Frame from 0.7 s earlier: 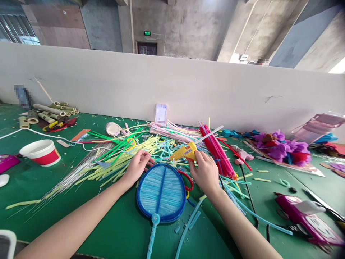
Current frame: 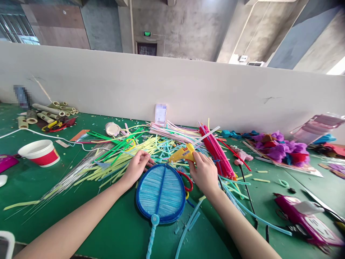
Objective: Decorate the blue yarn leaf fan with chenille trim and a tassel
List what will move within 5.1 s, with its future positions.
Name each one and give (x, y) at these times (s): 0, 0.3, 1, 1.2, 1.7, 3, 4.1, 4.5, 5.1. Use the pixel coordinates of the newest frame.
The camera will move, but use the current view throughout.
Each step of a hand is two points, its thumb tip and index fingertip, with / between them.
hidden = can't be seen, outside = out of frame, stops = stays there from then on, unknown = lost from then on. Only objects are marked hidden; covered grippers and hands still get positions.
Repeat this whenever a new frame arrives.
right hand: (191, 159)/(190, 157) (192, 159)/(190, 157) (188, 159)/(192, 158) (188, 159)/(193, 160) (191, 160)/(191, 161) (189, 160)/(193, 161) (189, 159)/(194, 162) stops

